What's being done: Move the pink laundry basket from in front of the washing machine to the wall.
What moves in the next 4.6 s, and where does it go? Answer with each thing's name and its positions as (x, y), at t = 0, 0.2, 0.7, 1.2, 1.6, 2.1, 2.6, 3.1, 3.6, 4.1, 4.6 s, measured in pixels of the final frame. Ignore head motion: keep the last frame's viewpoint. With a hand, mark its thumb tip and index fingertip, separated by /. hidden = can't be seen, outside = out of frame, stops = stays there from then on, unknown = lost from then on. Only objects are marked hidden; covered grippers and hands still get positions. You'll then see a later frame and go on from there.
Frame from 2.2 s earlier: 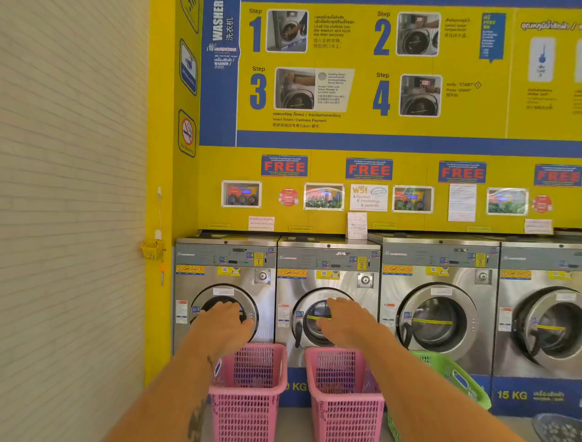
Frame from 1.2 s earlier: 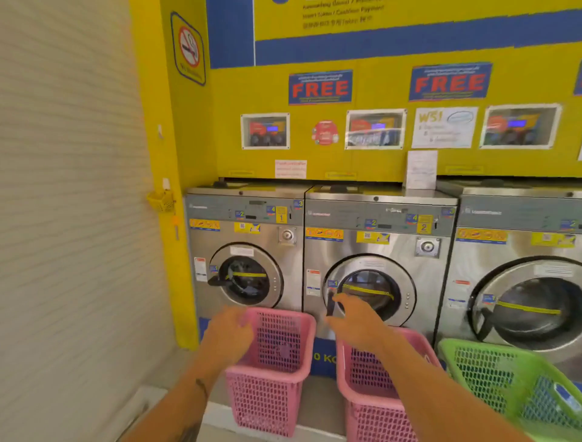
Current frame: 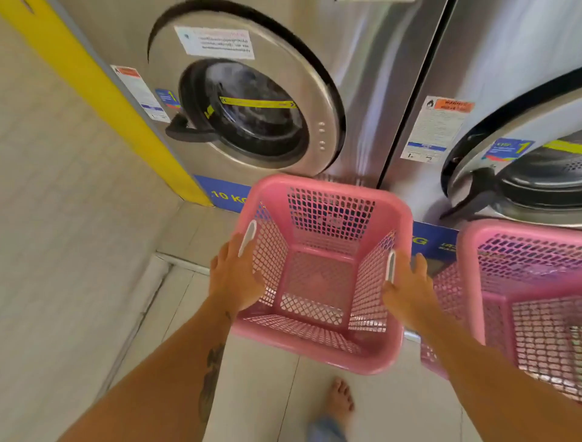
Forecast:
pink laundry basket: (318, 273) (318, 272) (273, 317) (217, 354) (225, 354) (222, 340) stops
pink laundry basket: (518, 305) (518, 305) (518, 305) (518, 305) (518, 305) (518, 305) (518, 305) (518, 305) (519, 337) (427, 420) (383, 428)
left hand: (256, 276)/(254, 236) (245, 267)/(247, 229) (171, 323)/(175, 285) (120, 366)/(127, 333) (136, 363)/(144, 335) (159, 363)/(170, 339) (382, 378)/(399, 361) (501, 354)/(507, 304) (464, 358)/(472, 320) (350, 434)/(357, 390) (309, 439)/(311, 400)
right hand: (393, 289)/(395, 255) (390, 289)/(390, 250) (338, 345)/(336, 297) (268, 375)/(263, 338) (264, 383)/(265, 349) (273, 393)/(281, 359) outside/(514, 406) outside outside outside outside

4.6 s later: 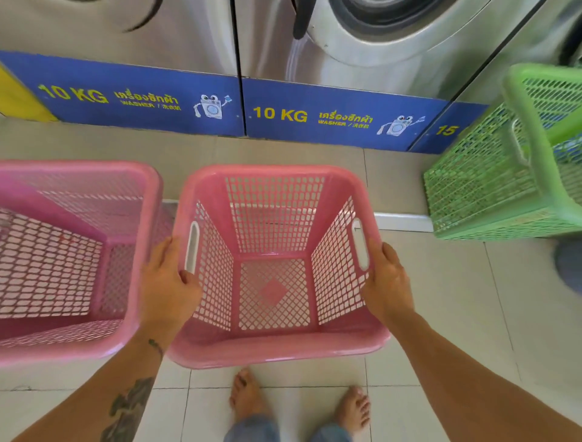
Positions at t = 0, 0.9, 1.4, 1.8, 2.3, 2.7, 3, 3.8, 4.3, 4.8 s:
green laundry basket: (514, 164) (514, 164) (514, 164) (514, 164) (514, 164) (502, 185) (476, 217) (420, 268) (420, 272) (403, 254)
left hand: (185, 275)/(180, 234) (201, 285)/(203, 257) (397, 221)/(411, 204) outside outside/(577, 113) (547, 151)/(541, 123) (533, 185)/(529, 154) (449, 269)/(443, 239) (458, 277)/(447, 253) outside
right hand: (369, 271)/(370, 237) (368, 292)/(361, 265) (543, 253)/(536, 217) outside outside outside outside outside/(580, 251) outside outside

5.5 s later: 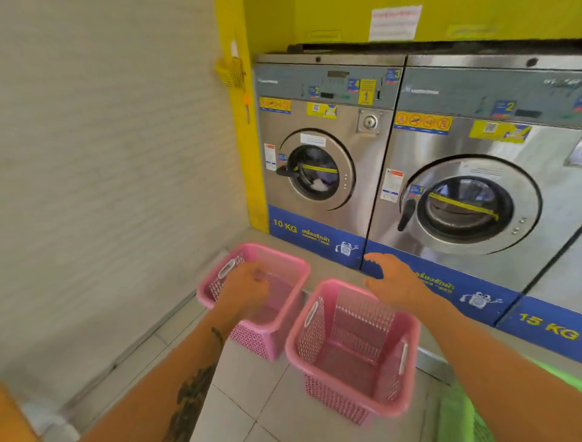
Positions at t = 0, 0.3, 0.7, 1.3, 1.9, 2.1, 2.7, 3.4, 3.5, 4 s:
pink laundry basket: (259, 301) (259, 301) (259, 301) (259, 301) (248, 286) (240, 286) (204, 298) outside outside hidden
left hand: (255, 282)/(269, 274) (216, 257)/(230, 250) (225, 243)/(229, 237) (228, 266)/(229, 253) (213, 266)/(222, 256) (203, 262)/(210, 254) (136, 298)/(139, 286) outside outside unknown
right hand: (360, 281)/(362, 257) (303, 269)/(309, 261) (278, 263)/(281, 255) (279, 285)/(286, 275) (280, 288)/(286, 273) (278, 284)/(281, 266) (256, 271)/(249, 254) (82, 372)/(57, 355) outside outside

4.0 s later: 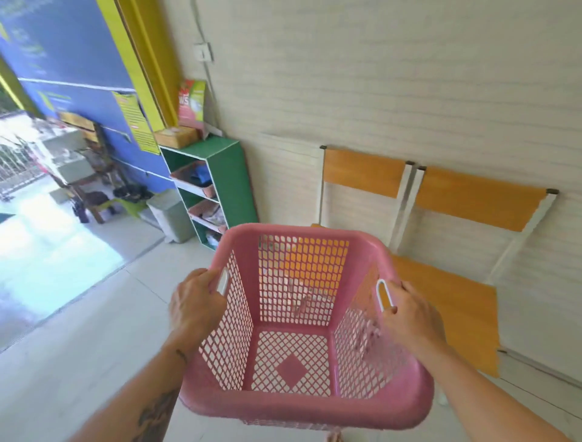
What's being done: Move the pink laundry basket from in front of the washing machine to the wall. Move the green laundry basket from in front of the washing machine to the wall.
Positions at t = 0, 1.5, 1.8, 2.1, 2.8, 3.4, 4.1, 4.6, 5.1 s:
pink laundry basket: (298, 333) (243, 220) (254, 227) stops
left hand: (210, 284)/(221, 269) (215, 200)/(220, 197) (228, 211)/(233, 208) (233, 214)/(239, 210) (258, 174)/(268, 175) (362, 251)/(386, 259) unknown
right hand: (388, 304)/(380, 284) (275, 222)/(280, 215) (276, 231)/(285, 223) (275, 236)/(285, 226) (281, 198)/(298, 196) (365, 400)/(422, 427) unknown

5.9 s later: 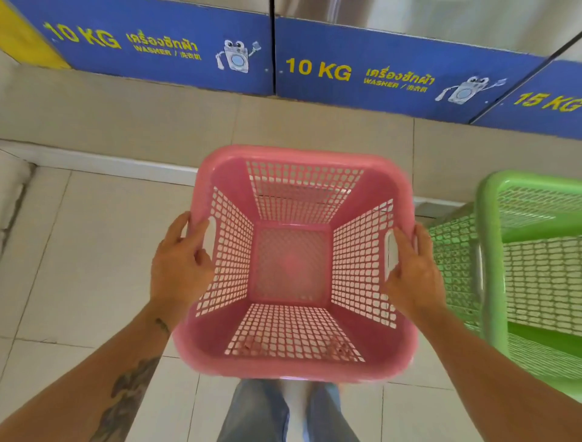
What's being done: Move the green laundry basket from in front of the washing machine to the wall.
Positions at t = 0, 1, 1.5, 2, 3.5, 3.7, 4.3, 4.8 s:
pink laundry basket: (296, 262) outside hidden hidden hidden hidden hidden hidden

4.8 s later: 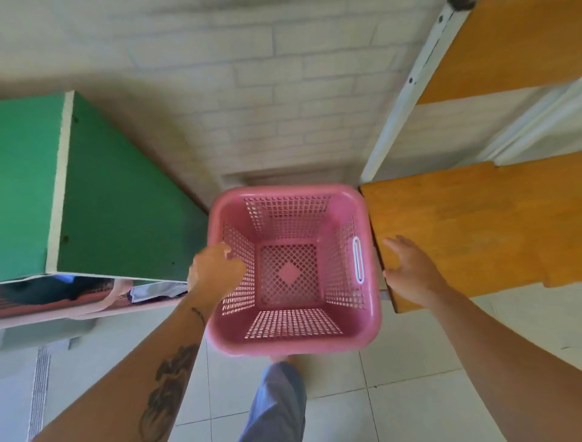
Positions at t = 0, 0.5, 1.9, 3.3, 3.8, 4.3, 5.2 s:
left hand: (232, 266)/(234, 251) (541, 324)/(530, 282) unknown
right hand: (384, 270)/(383, 237) outside unknown

